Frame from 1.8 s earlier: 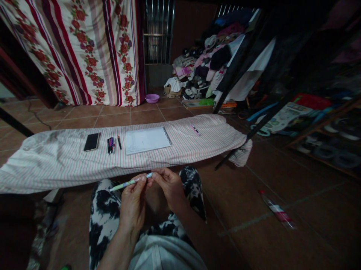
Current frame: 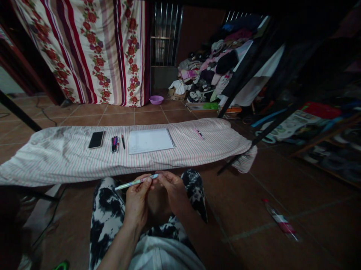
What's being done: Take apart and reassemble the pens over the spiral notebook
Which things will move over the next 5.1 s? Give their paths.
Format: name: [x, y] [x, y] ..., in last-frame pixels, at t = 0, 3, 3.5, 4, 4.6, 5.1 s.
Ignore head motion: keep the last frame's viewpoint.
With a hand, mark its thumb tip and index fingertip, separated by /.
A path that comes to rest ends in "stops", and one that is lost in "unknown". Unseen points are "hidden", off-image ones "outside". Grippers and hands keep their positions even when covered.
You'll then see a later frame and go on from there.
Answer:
pastel green and blue pen: [137, 181] [157, 190] stops
left hand: [152, 177]/[150, 176] [148, 232]/[156, 198] [147, 230]/[155, 193] [151, 222]/[155, 190] [143, 214]/[154, 190] [147, 218]/[153, 197]
right hand: [158, 174]/[156, 175] [165, 166]/[160, 169] [163, 167]/[159, 170] [163, 165]/[160, 166] [164, 164]/[162, 164] [162, 167]/[158, 168]

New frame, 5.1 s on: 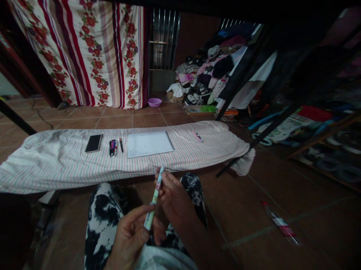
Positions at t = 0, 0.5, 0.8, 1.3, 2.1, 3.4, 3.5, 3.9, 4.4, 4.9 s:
pastel green and blue pen: [155, 197] [157, 194] [156, 195] [155, 195] [154, 193] [177, 149] [178, 148] [172, 145] stops
left hand: [146, 230]/[152, 206] [149, 228]/[155, 206] [149, 231]/[153, 204] [146, 228]/[150, 207] [141, 219]/[147, 201] [159, 176]/[159, 173] [157, 175]/[158, 171] [155, 159]/[156, 154] stops

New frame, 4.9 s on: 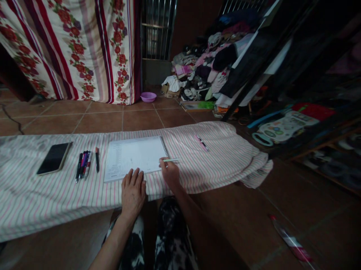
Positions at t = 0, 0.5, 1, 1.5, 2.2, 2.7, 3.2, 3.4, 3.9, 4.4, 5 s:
pastel green and blue pen: [170, 160] [161, 162] [158, 161] [146, 159] [144, 156] [147, 155] [146, 156] [147, 156] [151, 155] [166, 147] [165, 152]
left hand: [144, 182]/[144, 173] [160, 175]/[156, 164] [157, 160]/[160, 161] [147, 161]/[148, 162] [145, 160]/[144, 159] [148, 160]/[148, 159] [148, 159]/[148, 158] [150, 160]/[150, 159] [154, 160]/[155, 158] [154, 165]/[155, 165] [154, 166]/[155, 166]
right hand: [161, 161]/[159, 162] [161, 154]/[158, 150] [152, 159]/[153, 147] [152, 163]/[148, 150] [147, 167]/[144, 156] [147, 166]/[146, 156] [147, 169]/[145, 156] [147, 170]/[146, 155] [152, 162]/[150, 155] [166, 150]/[165, 146] [166, 150]/[164, 154]

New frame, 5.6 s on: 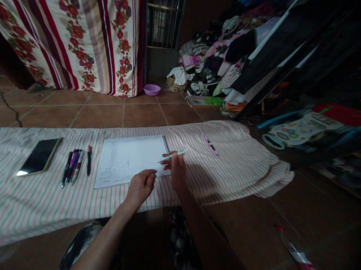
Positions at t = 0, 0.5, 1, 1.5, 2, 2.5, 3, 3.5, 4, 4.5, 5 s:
pastel green and blue pen: [172, 156] [171, 156] [173, 156] [172, 157] [174, 156] [174, 156] [177, 157] [186, 156] [212, 147] [219, 146] [212, 143]
left hand: [153, 175]/[157, 172] [153, 175]/[157, 172] [153, 175]/[157, 172] [154, 175]/[157, 172] [153, 175]/[157, 172] [156, 176]/[158, 173] [160, 177]/[163, 174] [161, 177]/[163, 174] [160, 177]/[162, 174] [161, 178]/[164, 176] [162, 179]/[166, 177]
right hand: [175, 153]/[170, 155] [165, 157]/[163, 159] [167, 157]/[165, 159] [167, 157]/[164, 160] [166, 158]/[164, 161] [171, 154]/[169, 153] [174, 155]/[172, 157] [182, 154]/[178, 152] [208, 149]/[207, 145] [220, 146]/[224, 144] [214, 145]/[215, 146]

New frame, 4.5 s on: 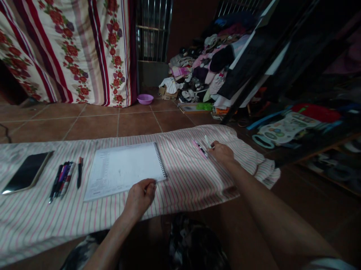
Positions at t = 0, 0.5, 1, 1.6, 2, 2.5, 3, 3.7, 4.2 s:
pastel green and blue pen: [208, 149] [201, 147] [195, 142] [198, 148] stops
black pen with rose-gold top: [80, 173] [80, 173] [80, 173] [80, 173] [80, 173] [80, 173] [79, 168] [88, 165] [115, 167]
left hand: [152, 184]/[155, 182] [153, 185]/[157, 184] [148, 183]/[153, 180] [109, 179]/[115, 175] [82, 183]/[89, 178] [81, 177]/[87, 173] [80, 173]/[79, 171] [89, 166]/[91, 166] [114, 170]/[118, 169]
right hand: [208, 149]/[212, 147] [203, 148]/[204, 149] [197, 144]/[196, 144] [127, 170]/[125, 169] [127, 170]/[124, 168] [129, 168]/[127, 167] [127, 167]/[126, 166] [129, 167]/[126, 166] [128, 164]/[126, 163]

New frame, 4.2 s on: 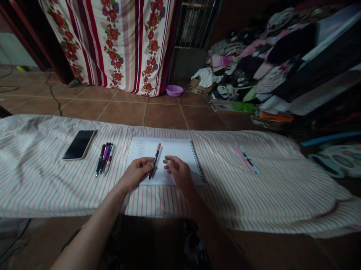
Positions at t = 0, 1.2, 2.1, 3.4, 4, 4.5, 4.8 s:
black pen with rose-gold top: [155, 160] [168, 167] [165, 171] [174, 159] [170, 158] [158, 164] [158, 167]
left hand: [157, 164]/[157, 163] [168, 167]/[165, 170] [161, 161]/[160, 163] [163, 162]/[161, 159] [161, 160]/[159, 157] [155, 157]/[157, 157] [163, 162]/[167, 163]
right hand: [168, 160]/[164, 158] [169, 163]/[168, 157] [167, 165]/[163, 167] [177, 157]/[177, 157] [175, 158]/[175, 156] [168, 178]/[158, 163] [175, 166]/[169, 163]

